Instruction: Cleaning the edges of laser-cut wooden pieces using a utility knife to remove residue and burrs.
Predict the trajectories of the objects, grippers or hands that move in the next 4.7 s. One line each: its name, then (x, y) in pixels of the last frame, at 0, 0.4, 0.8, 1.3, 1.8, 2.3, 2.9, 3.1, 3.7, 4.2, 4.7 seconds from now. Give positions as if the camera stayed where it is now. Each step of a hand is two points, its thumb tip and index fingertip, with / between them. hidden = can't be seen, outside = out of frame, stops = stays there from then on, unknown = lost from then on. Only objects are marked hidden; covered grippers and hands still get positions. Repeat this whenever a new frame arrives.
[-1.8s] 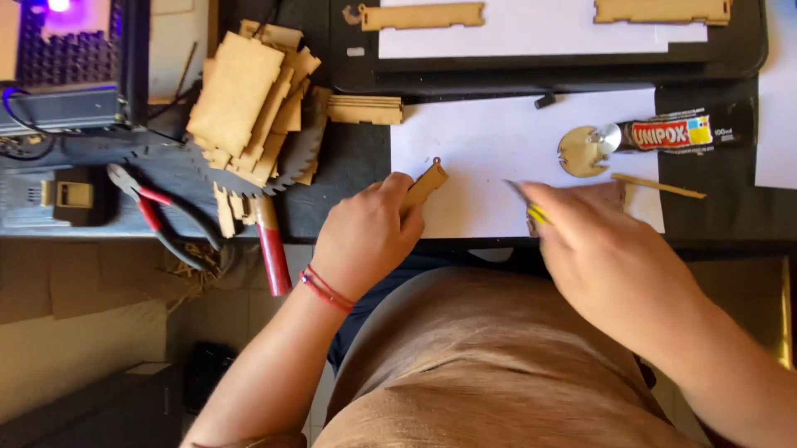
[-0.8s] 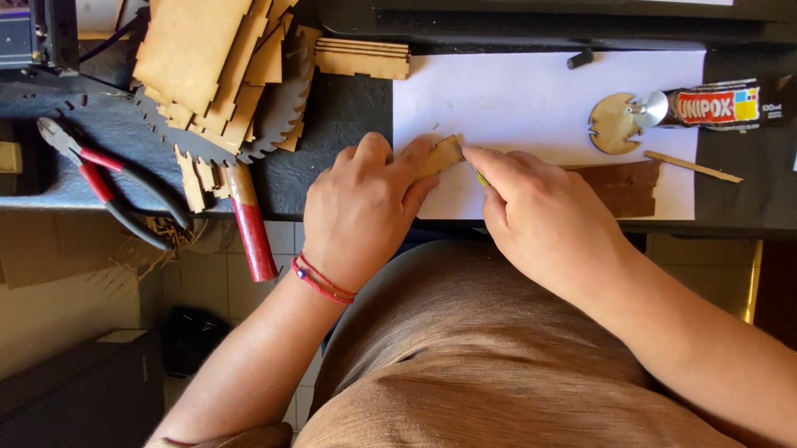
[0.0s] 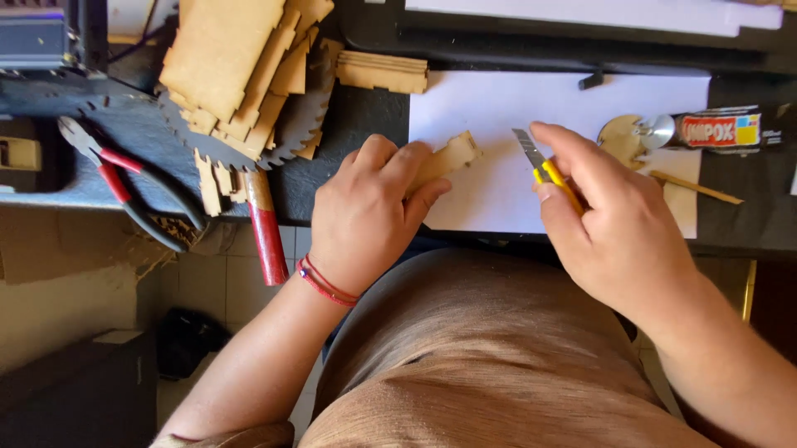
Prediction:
yellow utility knife: (549, 175) (588, 184) (540, 280) (391, 383) (401, 393) (426, 398) (407, 428) (409, 430) (414, 436) (418, 441) outside
narrow wooden strip with eyelet: (445, 161) (496, 196) (427, 250) (365, 426) outside outside outside outside outside stops
left hand: (446, 187)/(422, 155) (484, 232)/(482, 213) (421, 304)/(429, 262) (334, 414)/(348, 396) (363, 436)/(380, 446) (389, 445)/outside outside outside outside (397, 447)/(402, 447) (389, 441)/(394, 440)
right hand: (544, 190)/(533, 134) (546, 183)/(536, 139) (529, 222)/(536, 243) (385, 356)/(374, 347) (390, 356)/(390, 338) (419, 364)/(415, 344) (406, 406)/(397, 384) (401, 432)/(390, 408) outside/(418, 434) (434, 444)/(425, 421) outside

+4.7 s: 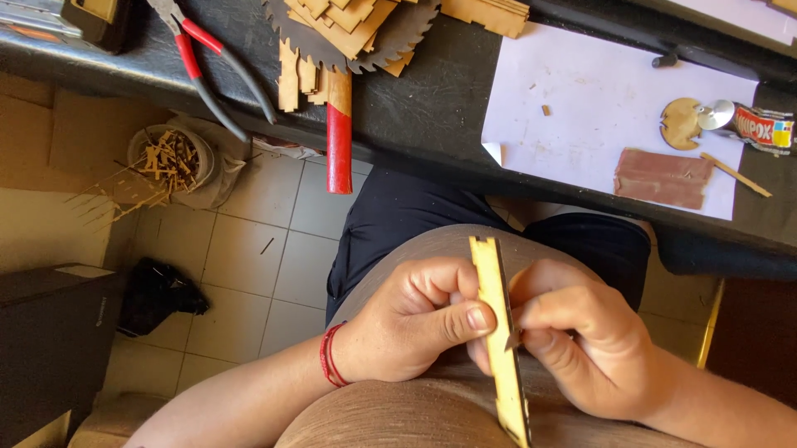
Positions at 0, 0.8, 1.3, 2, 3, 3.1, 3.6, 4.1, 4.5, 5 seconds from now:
yellow utility knife: (517, 337) (549, 326) (538, 338) (642, 196) (686, 168) (684, 165) (666, 183) (702, 117) (675, 150) outside
narrow wooden strip with eyelet: (501, 339) (495, 292) (499, 287) (574, 149) (601, 117) (601, 115) (594, 89) (617, 147) (609, 152) (648, 209)
left hand: (488, 317)/(481, 327) (474, 261)/(481, 270) (478, 257)/(481, 265) (555, 114)/(552, 137) (582, 88)/(578, 112) (582, 88)/(578, 113) (580, 75)/(546, 102) (603, 151)/(570, 164) (615, 157)/(582, 161) (590, 230)/(580, 207)
right hand: (539, 336)/(519, 327) (571, 384)/(501, 316) (524, 419)/(494, 319) (641, 279)/(566, 196) (688, 199)/(608, 178) (690, 200)/(598, 175) (622, 201)/(591, 182) (641, 107)/(636, 136) (620, 137)/(624, 171) (754, 217)/(745, 198)

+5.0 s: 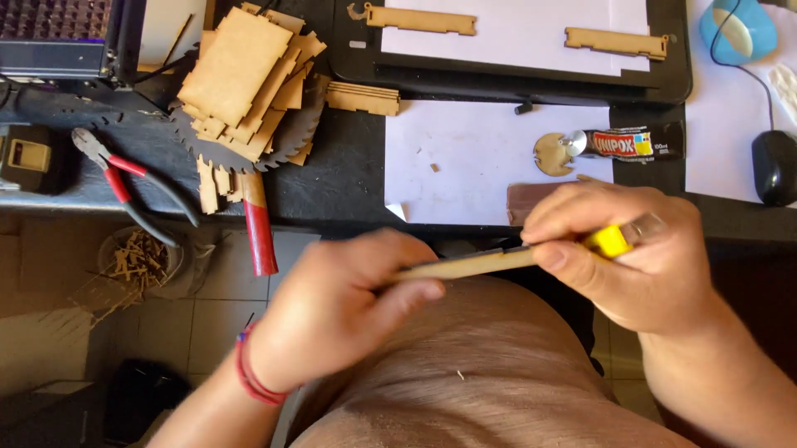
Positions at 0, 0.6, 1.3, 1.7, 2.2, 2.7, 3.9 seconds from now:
yellow utility knife: (615, 238) (499, 365) (493, 362) (500, 372) (533, 364) (523, 395) (671, 223)
narrow wooden strip with eyelet: (471, 264) (432, 319) (428, 318) (428, 318) (400, 320) (371, 362) (680, 159)
left hand: (435, 288)/(428, 269) (396, 255)/(399, 267) (393, 258)/(395, 269) (394, 259)/(397, 269) (389, 266)/(386, 272) (402, 270)/(397, 281) (484, 233)/(443, 258)
right hand: (538, 259)/(532, 244) (501, 437)/(499, 371) (502, 430)/(492, 371) (501, 431)/(498, 387) (483, 379)/(489, 347) (472, 367)/(528, 374) (633, 191)/(636, 207)

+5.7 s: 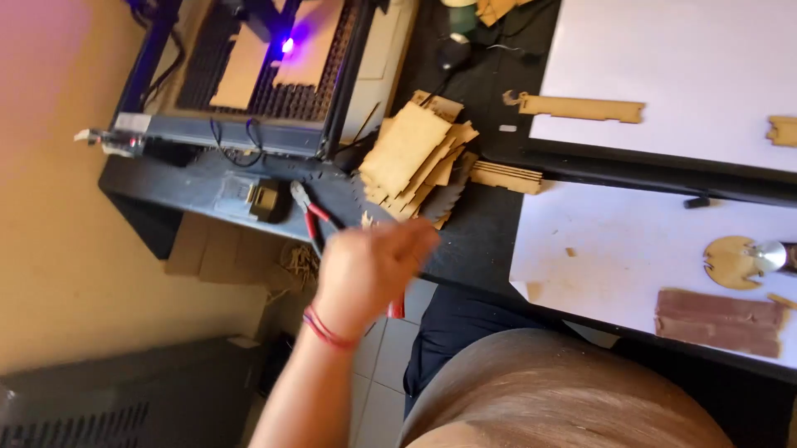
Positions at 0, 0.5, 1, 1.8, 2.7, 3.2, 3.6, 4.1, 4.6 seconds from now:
yellow utility knife: hidden hidden hidden outside (559, 438) (558, 447) outside (571, 442) (565, 434)
wide rectangular wooden panel with tabs: (403, 147) (406, 143) (478, 224) (501, 388) (508, 390) (509, 397) (506, 392) (497, 389) (498, 393)
left hand: (432, 240)/(426, 234) (417, 178)/(384, 129) (436, 250)/(493, 229) (456, 338)/(465, 336) (451, 345)/(461, 338) (452, 350)/(463, 339) (448, 347)/(458, 338) (451, 352)/(457, 339) (456, 354)/(466, 339)

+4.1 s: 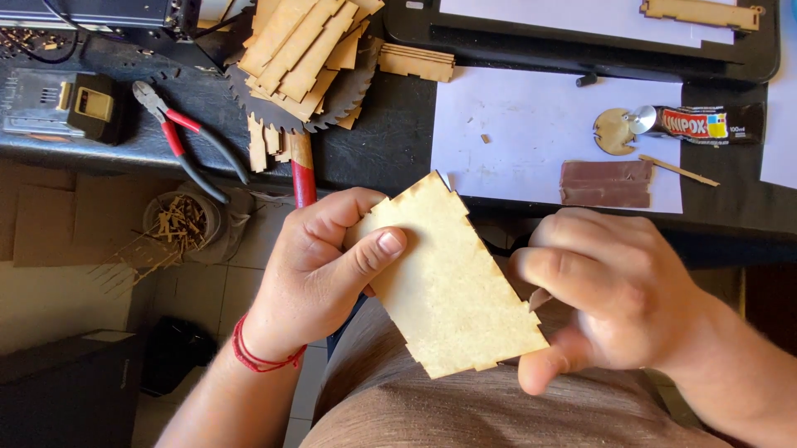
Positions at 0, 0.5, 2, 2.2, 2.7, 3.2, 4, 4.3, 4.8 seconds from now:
yellow utility knife: (539, 299) (527, 297) (537, 340) (528, 369) (512, 323) (599, 303) (597, 318) (599, 328) (535, 321)
wide rectangular wooden panel with tabs: (448, 279) (450, 281) (459, 332) (459, 334) (460, 345) (462, 346) (461, 340) (476, 369) (475, 378)
left hand: (400, 237)/(401, 231) (406, 238)/(410, 230) (444, 291)/(444, 288) (438, 289)/(437, 291) (446, 300)/(443, 303) (458, 315)/(462, 274) (437, 288)/(389, 302) (455, 329)/(408, 326) (461, 348)/(411, 341)
right hand: (531, 392)/(532, 272) (523, 389)/(541, 272) (559, 333)/(537, 321) (543, 363)/(530, 348) (519, 313)/(518, 298) (588, 318)/(568, 290) (586, 311)/(554, 289) (568, 336)/(548, 316) outside/(507, 278)

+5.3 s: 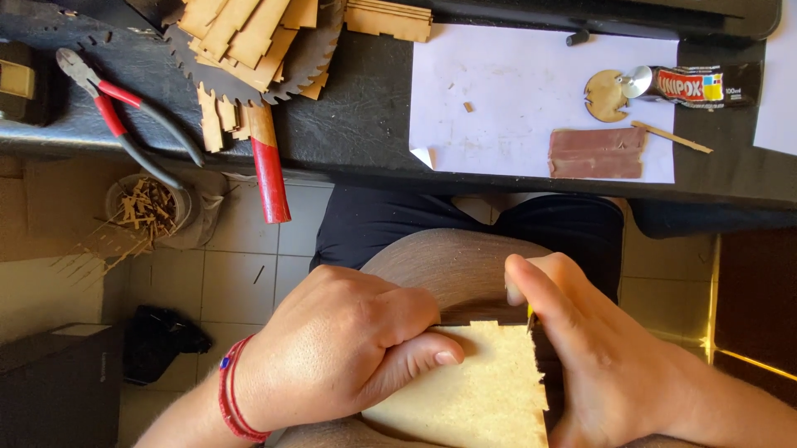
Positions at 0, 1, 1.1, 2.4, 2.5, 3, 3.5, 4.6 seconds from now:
yellow utility knife: (530, 314) (530, 332) (532, 335) (537, 361) (544, 319) (542, 316) (537, 323) (540, 346)
left hand: (452, 354)/(398, 348) (448, 360)/(393, 348) (450, 360)/(392, 349) (440, 361)/(384, 351) (438, 360)/(384, 348) (435, 362)/(385, 348) (435, 358)/(386, 348) (446, 371)/(386, 363)
right hand: outside/(518, 261) (502, 447)/(498, 276) (503, 447)/(493, 290) (492, 429)/(487, 315) (501, 428)/(491, 334) (501, 430)/(491, 323) (496, 425)/(488, 340) (545, 319)/(532, 303)

